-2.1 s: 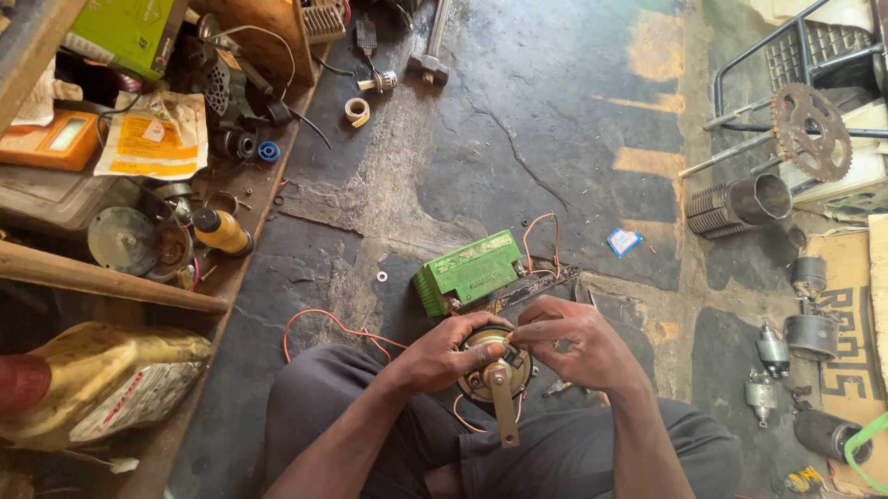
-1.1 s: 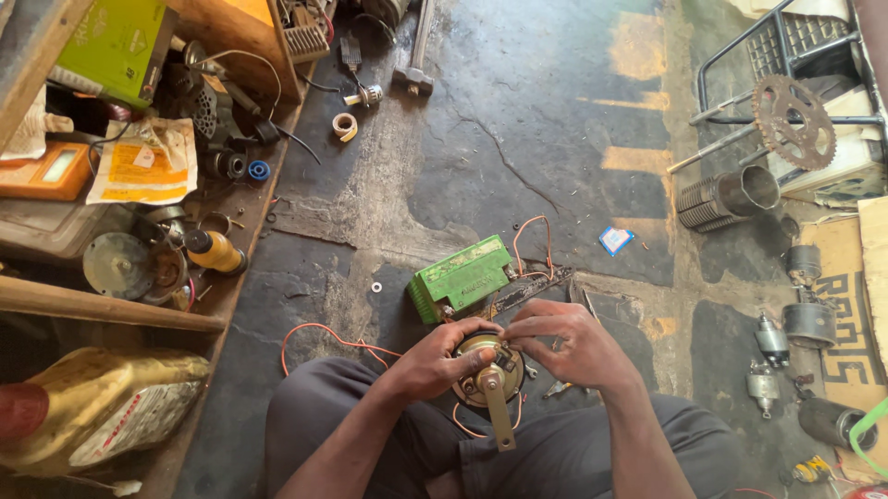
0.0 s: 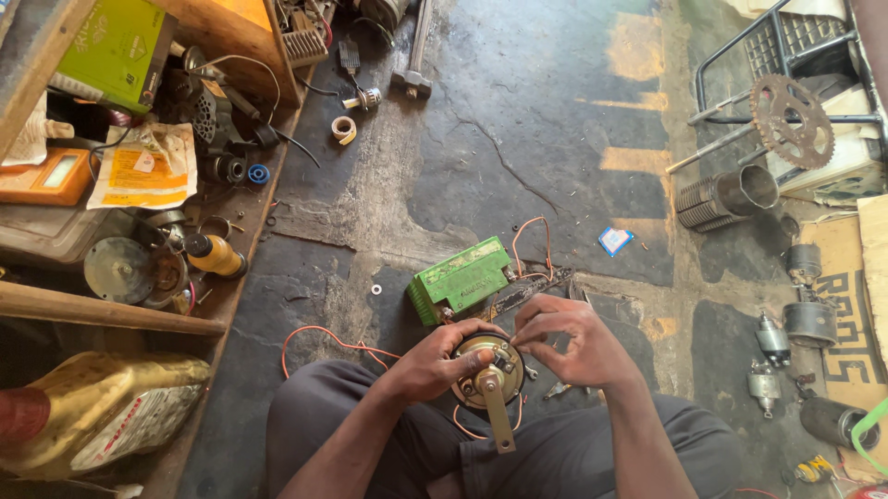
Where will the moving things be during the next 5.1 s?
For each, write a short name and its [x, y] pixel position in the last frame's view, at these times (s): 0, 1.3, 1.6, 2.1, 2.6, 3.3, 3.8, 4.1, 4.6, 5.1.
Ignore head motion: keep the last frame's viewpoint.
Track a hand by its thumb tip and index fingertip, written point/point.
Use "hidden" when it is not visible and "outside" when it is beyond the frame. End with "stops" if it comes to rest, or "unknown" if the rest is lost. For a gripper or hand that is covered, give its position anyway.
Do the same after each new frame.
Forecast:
round brass horn with metal bracket: [487, 370] [488, 370] [487, 367] [487, 372] [488, 372] [488, 372] [484, 365] [485, 362] [491, 330] [529, 357]
left hand: [491, 357]/[505, 343] [495, 354]/[506, 342] [492, 354]/[505, 339] [493, 357]/[505, 341] [493, 357]/[505, 341] [492, 352]/[505, 341] [486, 341]/[499, 330] [484, 336]/[499, 326] [474, 327]/[470, 299] [515, 372]/[497, 333]
right hand: [522, 354]/[509, 337] [521, 350]/[501, 343] [520, 354]/[512, 338] [520, 351]/[503, 339] [513, 355]/[501, 344] [512, 354]/[503, 342] [503, 339]/[499, 333] [502, 334]/[500, 328] [584, 311]/[556, 290] [549, 362]/[553, 309]

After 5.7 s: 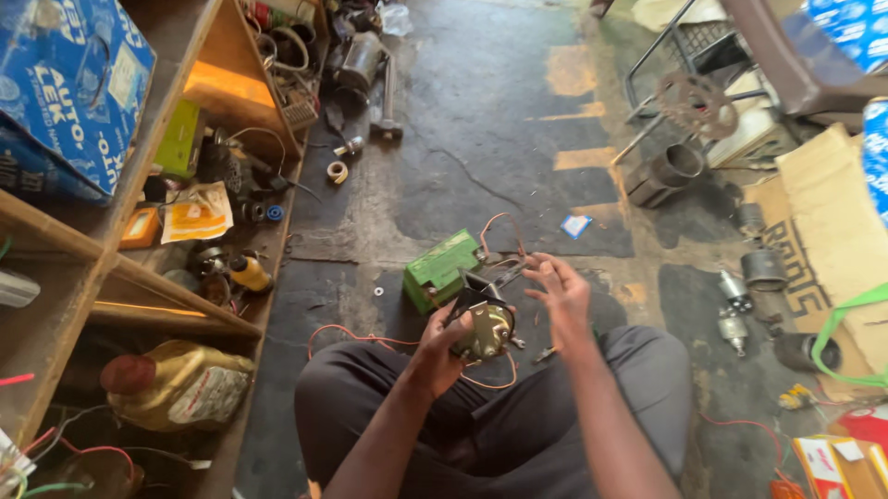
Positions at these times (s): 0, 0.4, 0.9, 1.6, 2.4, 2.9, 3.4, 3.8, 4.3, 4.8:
round brass horn with metal bracket: [481, 327] [465, 309] [456, 296] [449, 281] [440, 280] [443, 283] [439, 282] [448, 286] stops
small steel spanner: [515, 340] [514, 316] [512, 284] [493, 312] [476, 318] [487, 312] [480, 323] [491, 313] [475, 326] [497, 309]
left hand: [466, 320]/[485, 299] [444, 309]/[464, 285] [453, 297]/[458, 279] [443, 284]/[444, 269] [435, 283]/[433, 264] [439, 285]/[435, 265] [435, 284]/[434, 268] [444, 287]/[441, 269] stops
right hand: [541, 268]/[530, 258] [492, 317]/[497, 312] [513, 289]/[513, 285] [500, 312]/[493, 308] [480, 320]/[475, 324] [488, 308]/[481, 311] [480, 315]/[473, 323] [487, 310]/[480, 317] [478, 327]/[469, 329] [497, 311]/[489, 314]

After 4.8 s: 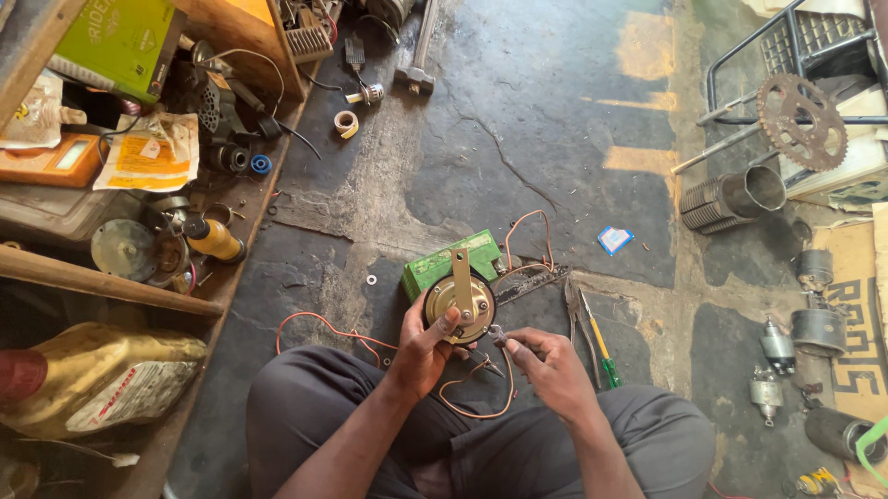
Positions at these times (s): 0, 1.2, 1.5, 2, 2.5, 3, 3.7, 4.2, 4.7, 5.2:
small steel spanner: [511, 347] [510, 349] [480, 362] [507, 348] [486, 361] [506, 345] [477, 361] [501, 344] [478, 354] [500, 343]
right hand: [509, 345]/[499, 344] [505, 349]/[499, 345] [475, 362]/[468, 357] [505, 346]/[501, 346] [480, 358]/[473, 364] [506, 343]/[497, 346] [475, 362]/[465, 356] [507, 347]/[501, 346] [470, 361]/[463, 355] [501, 347]/[498, 341]

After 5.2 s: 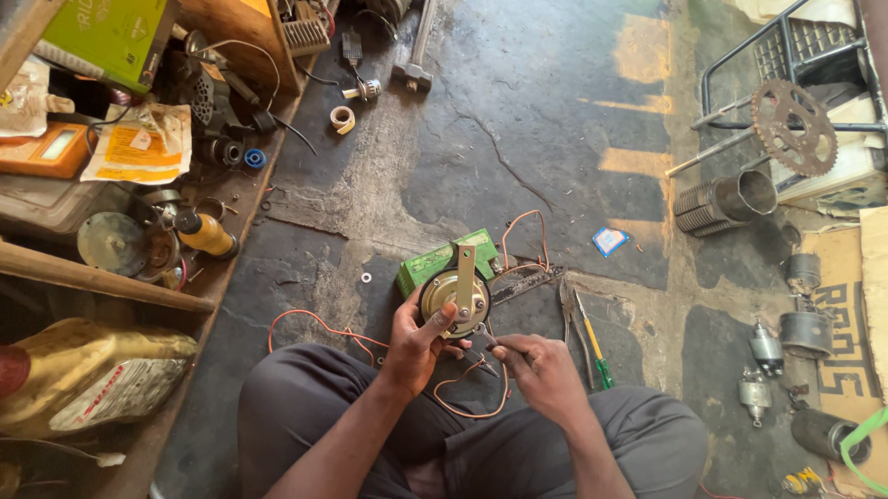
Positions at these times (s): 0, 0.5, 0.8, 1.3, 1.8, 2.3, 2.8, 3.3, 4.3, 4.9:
round brass horn with metal bracket: [454, 302] [449, 299] [453, 302] [454, 304] [447, 301] [452, 301] [446, 303] [440, 306] [446, 315] [433, 304]
small steel spanner: [497, 345] [490, 353] [495, 345] [481, 354] [491, 340] [488, 352] [483, 351] [486, 346] [485, 360] [468, 355]
left hand: [447, 306]/[455, 289] [439, 300]/[448, 287] [447, 305]/[453, 288] [443, 303]/[455, 289] [439, 300]/[446, 285] [442, 304]/[453, 292] [440, 301]/[439, 277] [453, 306]/[440, 271] [457, 309]/[452, 286] [441, 298]/[437, 282]
right hand: [498, 349]/[495, 343] [493, 355]/[490, 357] [499, 352]/[497, 348] [478, 363]/[475, 367] [495, 353]/[491, 352] [496, 363]/[491, 367] [482, 361]/[478, 365] [495, 357]/[493, 358] [490, 369]/[491, 370] [464, 360]/[463, 366]

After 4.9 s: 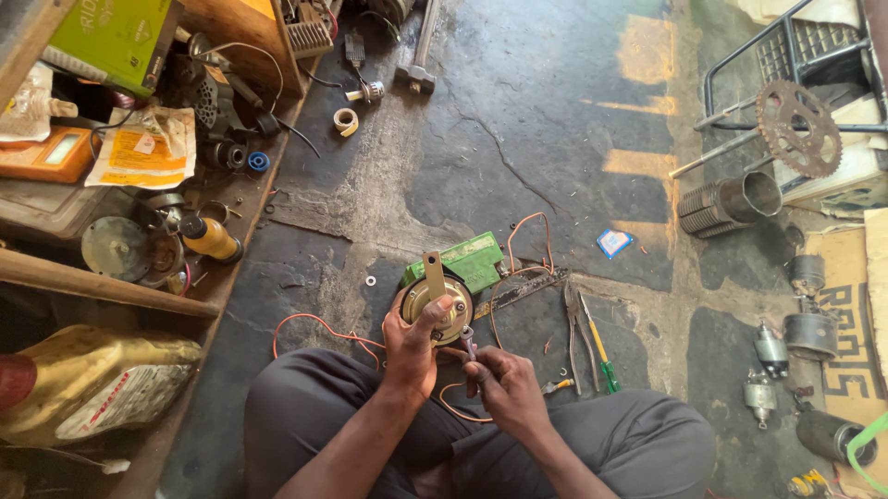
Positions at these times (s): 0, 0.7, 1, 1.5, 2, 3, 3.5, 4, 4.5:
small steel spanner: [472, 358] [485, 348] [484, 357] [481, 351] [483, 347] [481, 350] [479, 347] stops
left hand: [444, 301]/[439, 285] [449, 310]/[440, 276] [461, 314]/[450, 283] [457, 308]/[444, 287] [449, 302]/[440, 285] [460, 311]/[445, 285] stops
right hand: [467, 363]/[466, 369] [492, 355]/[491, 351] [483, 355]/[483, 357] [479, 342]/[466, 356] [481, 345]/[470, 357] [483, 345]/[481, 347] [479, 344]/[471, 347] stops

